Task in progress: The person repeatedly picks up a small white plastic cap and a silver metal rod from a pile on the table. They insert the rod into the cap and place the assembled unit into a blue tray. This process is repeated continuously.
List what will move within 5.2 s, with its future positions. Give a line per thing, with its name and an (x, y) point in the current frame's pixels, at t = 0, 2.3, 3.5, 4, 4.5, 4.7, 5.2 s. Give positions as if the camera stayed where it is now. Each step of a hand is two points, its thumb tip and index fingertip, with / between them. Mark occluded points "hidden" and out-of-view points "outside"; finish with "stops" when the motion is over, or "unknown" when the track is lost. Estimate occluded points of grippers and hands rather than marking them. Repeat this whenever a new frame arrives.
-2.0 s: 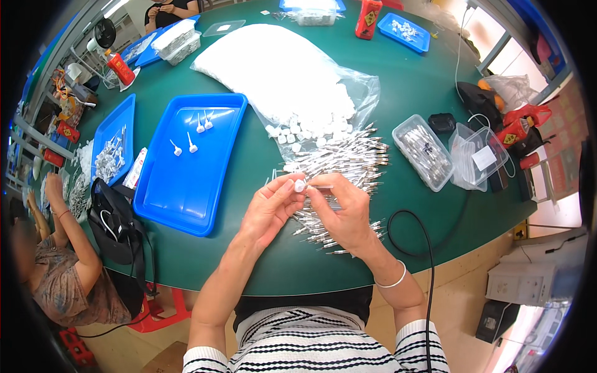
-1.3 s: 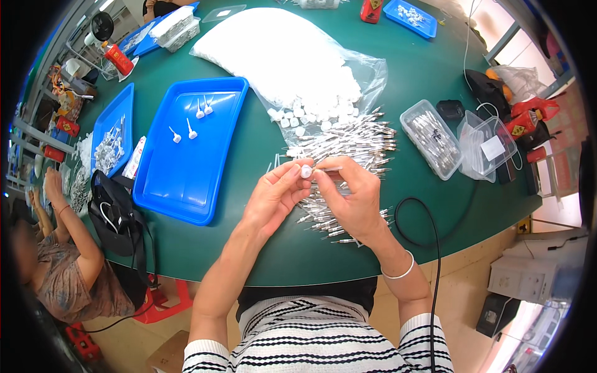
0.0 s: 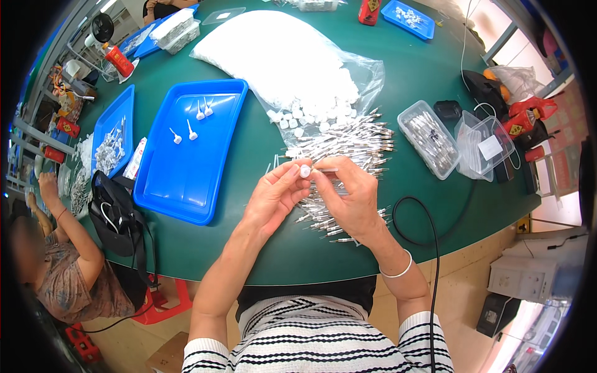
silver metal rod: (324, 170) (322, 172) (322, 171) (321, 171) (321, 170) (321, 170) (306, 166)

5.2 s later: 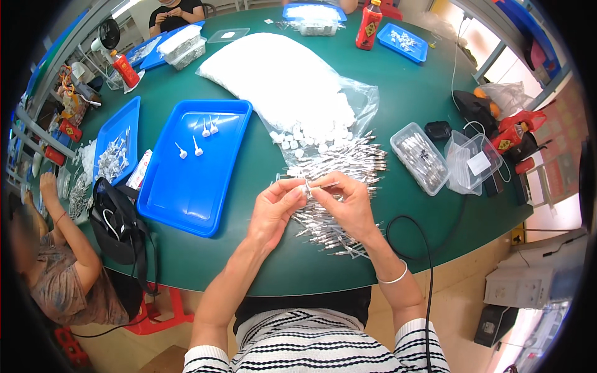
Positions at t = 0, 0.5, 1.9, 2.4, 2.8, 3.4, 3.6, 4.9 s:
left hand: (298, 191)/(301, 182) (303, 195)/(304, 183) (303, 204)/(303, 193) (296, 199)/(303, 191) (298, 201)/(300, 194) (296, 199)/(295, 196) (294, 197)/(291, 194) (296, 203)/(292, 201)
right hand: (316, 191)/(314, 186) (319, 197)/(321, 193) (313, 200)/(307, 204) (313, 199)/(305, 200) (312, 198)/(307, 196) stops

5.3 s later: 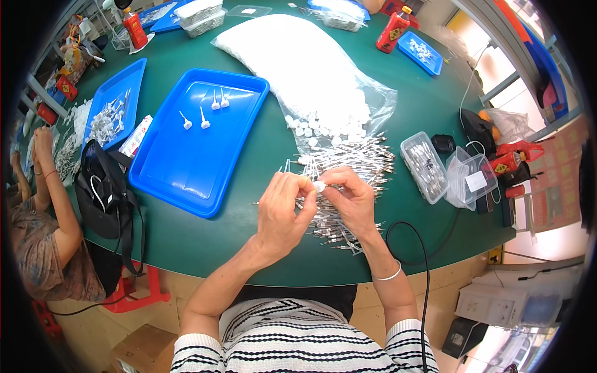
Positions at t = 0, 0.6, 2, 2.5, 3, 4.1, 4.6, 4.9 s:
white plastic cap: (319, 186) (324, 188) (321, 187) (321, 190) (326, 185) (323, 190) (326, 188) (332, 186)

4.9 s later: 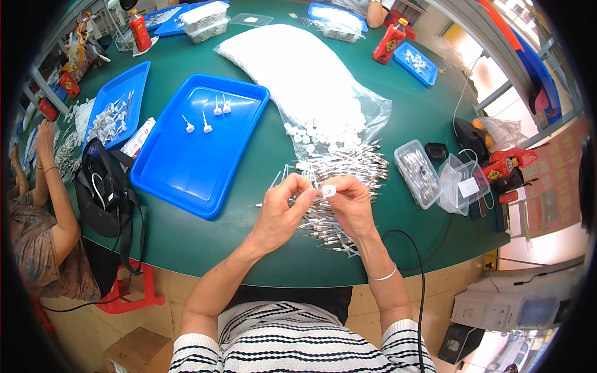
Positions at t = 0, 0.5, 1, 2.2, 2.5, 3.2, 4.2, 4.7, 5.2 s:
white plastic cap: (328, 190) (325, 191) (321, 191) (194, 139) stops
silver metal rod: (320, 182) (317, 182) hidden (197, 127) stops
silver metal rod: (274, 181) (274, 181) (274, 181) (271, 185) (265, 178) (383, 159) (349, 179) (347, 181) (346, 185)
white plastic cap: hidden hidden hidden hidden hidden hidden (312, 174) (313, 173) (319, 183)
left hand: (313, 192)/(310, 195) (317, 192)/(319, 199) (314, 188)/(317, 196) (265, 192)/(258, 190) (254, 184)/(248, 185) (308, 147)/(300, 145) (306, 175)/(310, 172) (304, 173)/(306, 173) (313, 180)/(318, 177)
right hand: (326, 198)/(330, 190) (325, 198)/(330, 190) (322, 198)/(326, 191) (372, 208)/(369, 202) (347, 204)/(343, 196) (376, 159)/(375, 157) (342, 181)/(343, 176) (339, 184)/(342, 176) (338, 189)/(343, 180)

